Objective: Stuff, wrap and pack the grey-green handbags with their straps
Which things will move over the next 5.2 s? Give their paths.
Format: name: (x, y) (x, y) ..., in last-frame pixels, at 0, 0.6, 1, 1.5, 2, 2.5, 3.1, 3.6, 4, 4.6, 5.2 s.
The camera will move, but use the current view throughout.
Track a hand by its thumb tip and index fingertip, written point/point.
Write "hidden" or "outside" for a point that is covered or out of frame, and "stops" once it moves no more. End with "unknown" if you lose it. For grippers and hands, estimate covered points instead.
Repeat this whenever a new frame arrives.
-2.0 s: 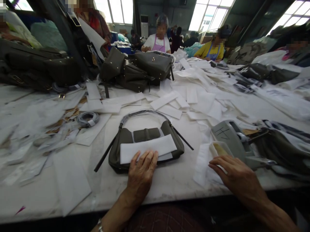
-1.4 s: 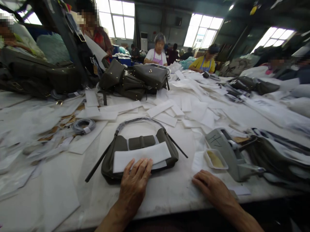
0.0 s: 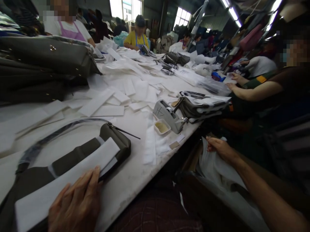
grey-green handbag: (65, 171) hidden hidden hidden (79, 168) (72, 170) (74, 174) (67, 178) (53, 183) (63, 180) (62, 172)
flat white foam sheet: (68, 182) hidden hidden hidden (80, 172) (74, 168) (78, 178) (69, 180) (51, 189) (62, 188) (57, 177)
rolled white foam tube: (223, 140) (223, 140) (223, 140) (222, 136) (183, 148) (102, 173) (74, 208) (83, 194) (63, 209) outside (32, 225)
right hand: (207, 137)/(209, 147) (237, 161)/(242, 165) (232, 157)/(234, 159) (218, 133)/(218, 137) unknown

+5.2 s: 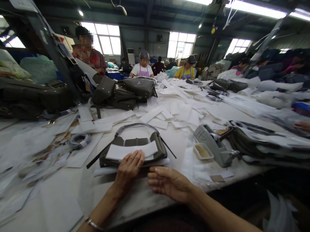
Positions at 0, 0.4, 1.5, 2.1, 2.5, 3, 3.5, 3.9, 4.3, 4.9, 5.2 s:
grey-green handbag: (134, 150) (132, 149) (129, 145) (122, 143) (125, 150) (121, 154) (123, 157) (124, 157) (121, 157) (122, 158) (124, 157)
flat white foam sheet: (132, 152) (129, 151) (123, 148) (115, 146) (119, 152) (117, 155) (121, 161) (123, 161) (120, 161) (121, 161) (123, 160)
rolled white foam tube: (121, 171) (133, 166) (130, 161) (127, 157) (127, 166) (122, 172) (122, 180) (123, 179) (117, 181) (112, 180) (113, 181)
clear plastic strip: hidden hidden (175, 160) (157, 188) (148, 191) (140, 192) (141, 138) (136, 131) (135, 149) (136, 152) (136, 154)
left hand: (139, 162)/(145, 154) (134, 161)/(143, 152) (127, 159)/(136, 148) (128, 152)/(127, 143) (125, 162)/(133, 153) (124, 165)/(130, 158) (130, 173)/(134, 163) (132, 171)/(135, 161) (132, 171)/(135, 161) (133, 170)/(138, 159) (137, 172)/(142, 161)
right hand: (156, 164)/(154, 166) (200, 155)/(199, 149) (177, 158)/(175, 159) (169, 151)/(171, 145) (162, 135)/(161, 133) (146, 133)/(146, 133) (138, 141)/(141, 136) (134, 134)/(138, 132) (137, 157)/(137, 159) (140, 165)/(137, 168) (139, 166)/(140, 169)

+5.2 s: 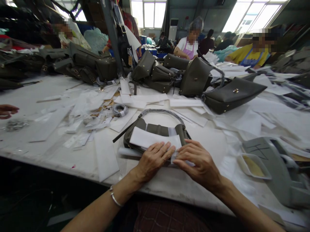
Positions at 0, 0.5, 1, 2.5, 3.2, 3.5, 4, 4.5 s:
grey-green handbag: (156, 138) (158, 137) (157, 138) (158, 131) stops
flat white foam sheet: (155, 140) (156, 141) (156, 140) (156, 130) (157, 130) (157, 131) (157, 131) (156, 134)
rolled white foam tube: (144, 154) (145, 154) (144, 154) (156, 144) (157, 143) (158, 145) (157, 146) (158, 148)
clear plastic strip: (174, 142) (176, 151) (176, 149) (176, 136) (177, 134) (177, 136) (177, 136) (179, 149)
left hand: (167, 157)/(174, 148) (166, 156)/(174, 148) (167, 156)/(176, 149) (164, 142)/(176, 136) (165, 140)/(176, 135) (166, 143)/(177, 137) (165, 143)/(177, 136) (168, 147)/(178, 140)
right hand: (176, 155)/(177, 158) (169, 129)/(171, 132) (182, 135)/(179, 136) (179, 162)/(180, 160) (186, 164)/(180, 164) (180, 175)/(188, 171) (196, 163)/(194, 163) (185, 177)/(179, 179)

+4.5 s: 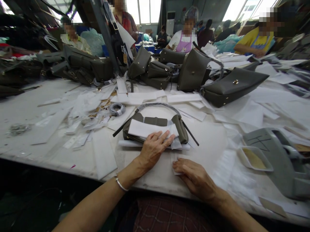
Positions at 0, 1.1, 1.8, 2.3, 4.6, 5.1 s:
rolled white foam tube: (154, 145) (152, 146) (147, 148) (146, 147) (144, 147) (142, 147)
clear plastic strip: (175, 145) (174, 151) (172, 137) (172, 134) stops
left hand: (165, 144)/(174, 136) (174, 147)/(174, 145) (174, 149)/(171, 149) (175, 150)/(176, 143) (176, 150)/(179, 141) (175, 150)/(179, 140)
right hand: (181, 173)/(176, 174) (180, 171)/(173, 171) (171, 133)/(170, 136) (170, 131)/(171, 132) outside outside

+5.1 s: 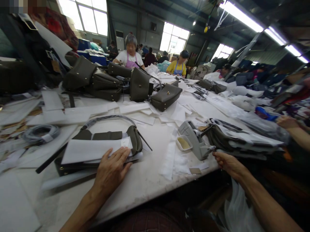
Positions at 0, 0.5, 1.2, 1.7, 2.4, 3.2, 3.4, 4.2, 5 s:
grey-green handbag: (101, 147) (107, 147) stops
flat white foam sheet: (96, 150) (106, 149) (108, 150) stops
rolled white foam tube: (87, 173) (104, 169) (103, 171) (102, 170) (97, 171) stops
right hand: (216, 152)/(220, 158) (184, 141)/(186, 142) (128, 145)/(128, 141) (120, 131)/(120, 129) (130, 143)/(128, 141) (132, 145)/(130, 140) (133, 144)/(130, 139) (139, 127)/(127, 133) (125, 140)/(124, 134)

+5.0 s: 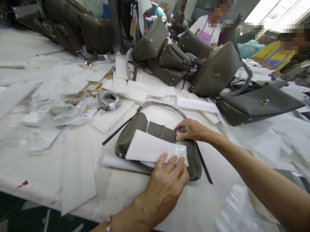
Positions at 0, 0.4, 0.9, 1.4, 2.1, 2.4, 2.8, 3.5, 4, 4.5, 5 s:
clear plastic strip: (181, 150) (182, 151) (182, 151) (186, 153) (187, 154) (187, 154) (188, 154) (183, 154) stops
grey tape dispenser: (293, 198) (293, 198) (293, 198) (293, 198) (300, 212) (298, 211) (290, 199) stops
right hand: (175, 142)/(174, 132) (180, 136)/(181, 134) (213, 136)/(206, 137) outside outside outside outside (204, 173)/(206, 177) (178, 148)/(180, 142) (182, 117)/(180, 111) (182, 143)/(177, 132)

